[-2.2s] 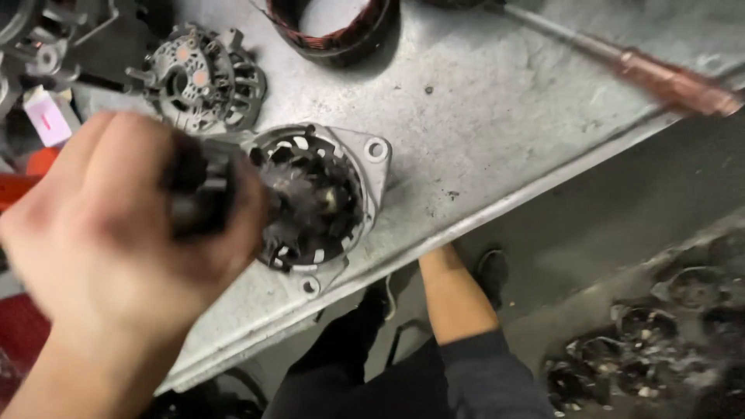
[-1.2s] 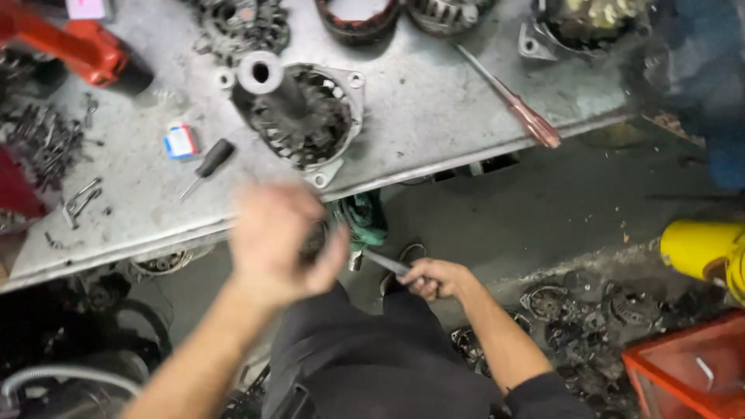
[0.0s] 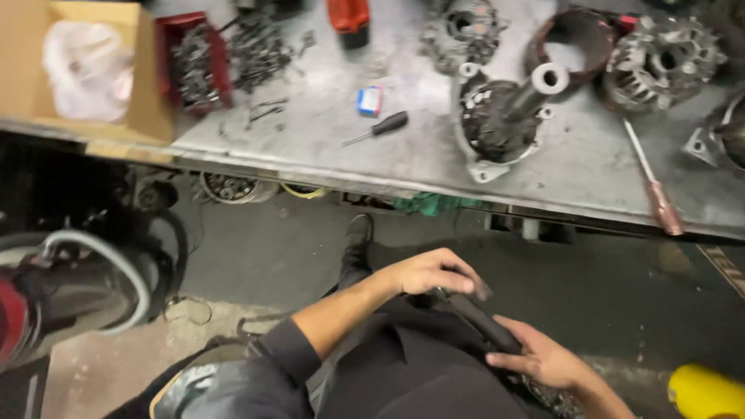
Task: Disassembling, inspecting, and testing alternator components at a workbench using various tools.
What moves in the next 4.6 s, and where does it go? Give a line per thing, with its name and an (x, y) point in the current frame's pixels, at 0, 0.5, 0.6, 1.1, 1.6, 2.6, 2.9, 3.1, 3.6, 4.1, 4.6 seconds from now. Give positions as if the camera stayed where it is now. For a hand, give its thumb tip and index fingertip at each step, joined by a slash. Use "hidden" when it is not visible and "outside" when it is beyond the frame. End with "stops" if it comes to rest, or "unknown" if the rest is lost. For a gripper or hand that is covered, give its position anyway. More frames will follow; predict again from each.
ball-peen hammer with black handle: (475, 317) (460, 356) (460, 351) (442, 305) (537, 245) (594, 166) (581, 173) (598, 168) (579, 186) (610, 201) (558, 249)
hollow steel driver tube: (533, 93) (533, 93) (533, 93) (533, 93) (533, 93) (530, 140) (526, 142) (527, 136) (524, 137) (537, 139) (530, 142)
left hand: (470, 288)/(477, 295) (437, 351)/(449, 349) (439, 351)/(453, 343) (430, 271)/(426, 260) (415, 204)/(416, 205) (537, 155)/(532, 143) (536, 160)/(532, 146) (537, 152)/(530, 141) (539, 158)/(530, 139) (545, 160)/(536, 145) (530, 165)/(530, 144)
right hand: (489, 363)/(476, 338) (479, 386)/(481, 373) (478, 385)/(484, 378) (461, 335)/(471, 346) (502, 286)/(506, 274) (573, 222)/(579, 231) (572, 222)/(579, 237) (580, 216)/(591, 222) (565, 240)/(574, 251) (591, 254)/(599, 271) (541, 276)/(536, 281)

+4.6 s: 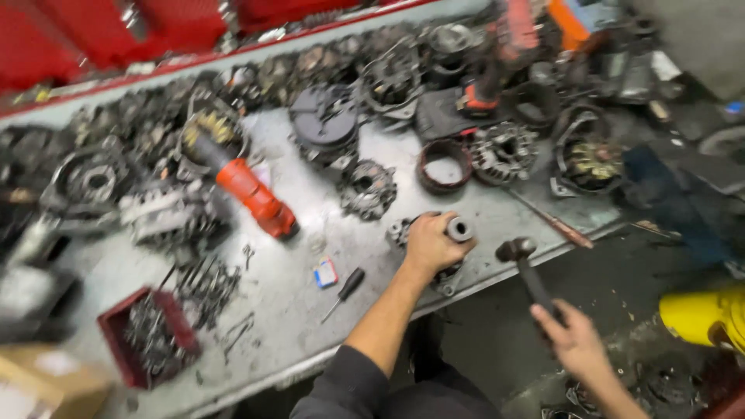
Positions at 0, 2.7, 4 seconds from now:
ball-peen hammer with black handle: (532, 283) (497, 237) (523, 236)
hollow steel driver tube: (458, 230) (497, 233) (497, 233)
right hand: (537, 312)/(537, 316) (502, 267)/(513, 254) (556, 276)/(562, 266)

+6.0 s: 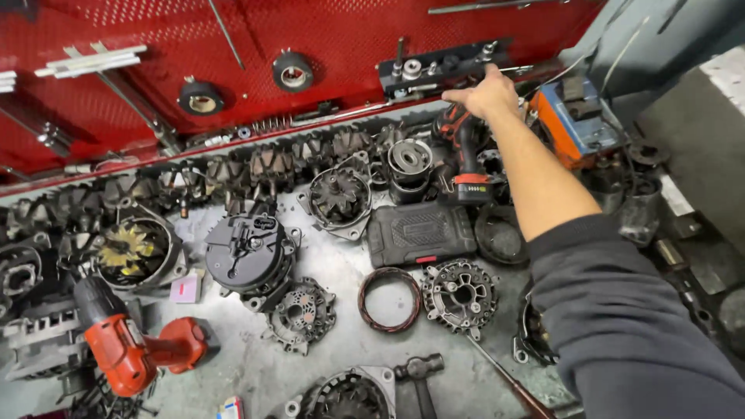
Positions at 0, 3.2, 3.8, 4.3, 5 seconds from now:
ball-peen hammer with black handle: (423, 389) (423, 389) (423, 389) (423, 389) (413, 375)
hollow steel driver tube: outside outside outside outside (326, 404)
red and black cordless impact wrench: (468, 142) (653, 206) (663, 209) (648, 214) (648, 214)
right hand: (450, 99)/(486, 77) (652, 248)/(700, 240) (668, 238)/outside (514, 375)/(534, 335) (411, 408)/(432, 401)

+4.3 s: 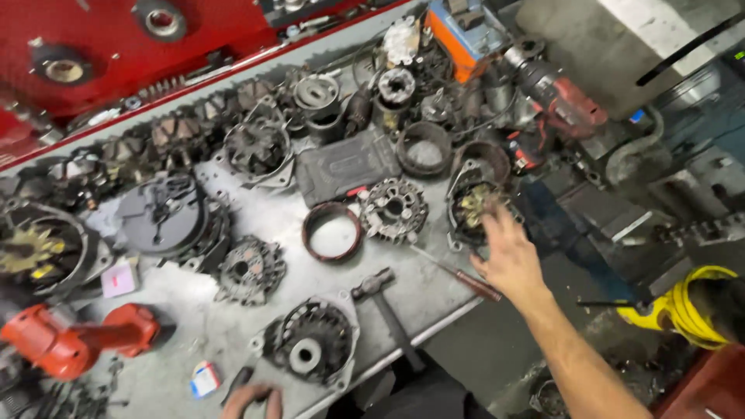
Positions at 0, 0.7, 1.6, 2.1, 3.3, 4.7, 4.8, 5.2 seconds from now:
ball-peen hammer with black handle: (392, 318) (390, 297) (375, 356) (354, 356) (350, 357) (374, 355) (380, 348) (369, 341)
hollow steel driver tube: (306, 354) (335, 310) (338, 309) (338, 307) (345, 299) (346, 299) (347, 298) (353, 293)
right hand: (474, 263)/(482, 225) (397, 325)/(414, 316) (402, 389)/(412, 368) (393, 376)/(409, 357) (392, 384)/(405, 365) (411, 389)/(426, 369) (413, 388)/(429, 362) (401, 380)/(415, 353)

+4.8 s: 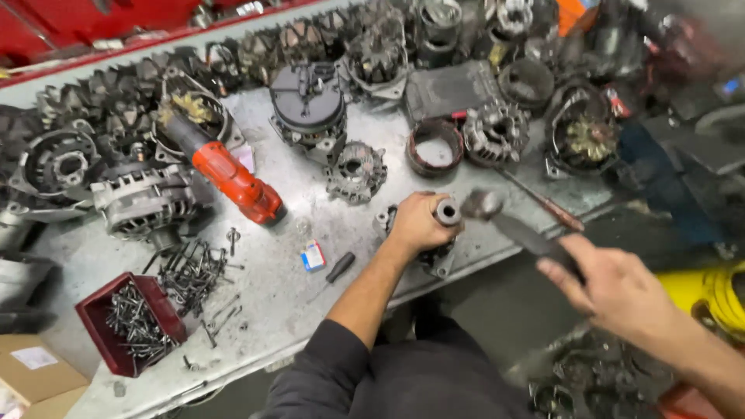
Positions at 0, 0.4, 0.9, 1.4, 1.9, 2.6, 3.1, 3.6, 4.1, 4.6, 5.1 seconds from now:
ball-peen hammer with black handle: (518, 230) (513, 219) (524, 208) (524, 225) (525, 233) (468, 213) (468, 213) (496, 216) (496, 192) (539, 197) (527, 205)
hollow steel driver tube: (446, 213) (451, 211) (450, 213) (447, 210) (354, 224) (366, 328) (376, 332) (443, 200) (454, 201) (463, 205) (464, 200)
left hand: (458, 226)/(451, 212) (460, 226)/(456, 204) (460, 224)/(453, 212) (460, 224)/(452, 211) (388, 223)/(385, 218) (380, 319)/(372, 317) (388, 316)/(378, 317) (473, 203)/(460, 195) (480, 217)/(466, 206) (477, 210)/(468, 206) (474, 215)/(466, 207)
right hand: (544, 274)/(556, 256) (535, 263)/(548, 242) (539, 239)/(553, 225) (568, 265)/(544, 251) (529, 257)/(544, 254) (441, 254)/(445, 228) (444, 246)/(472, 238) (506, 240)/(523, 230) (496, 220)/(520, 214) (562, 219)/(575, 214) (539, 236)/(566, 232)

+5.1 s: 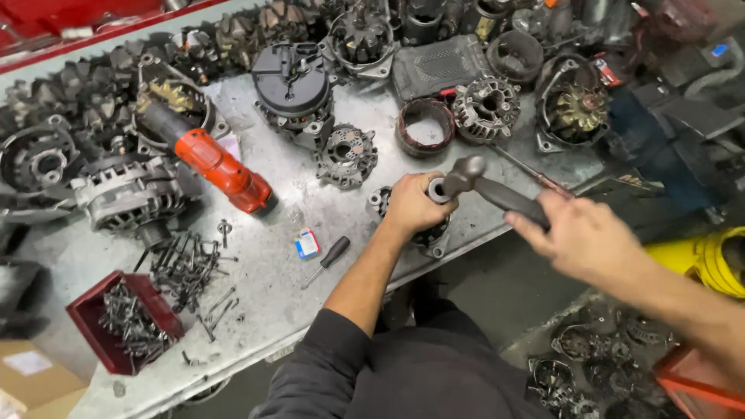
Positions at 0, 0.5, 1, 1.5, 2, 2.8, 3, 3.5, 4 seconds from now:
ball-peen hammer with black handle: (497, 193) (490, 186) (493, 187) (512, 190) (477, 192) (502, 201) (517, 203) (469, 194) (459, 187)
hollow steel driver tube: (439, 191) (439, 191) (442, 188) (435, 192) (434, 193) (427, 192) (386, 174) (324, 220) (323, 224)
left hand: (450, 206)/(442, 198) (449, 203)/(440, 195) (452, 200)/(445, 189) (449, 201)/(441, 194) (451, 203)/(442, 192) (451, 204)/(435, 196) (416, 173)/(414, 169) (339, 209)/(326, 216) (344, 221)/(321, 216)
right hand: (514, 225)/(543, 218) (503, 220)/(538, 212) (511, 207)/(536, 202) (526, 221)/(550, 213) (496, 215)/(528, 214) (517, 230)/(543, 223) (520, 226)/(545, 228) (464, 204)/(477, 186) (413, 229)/(418, 221)

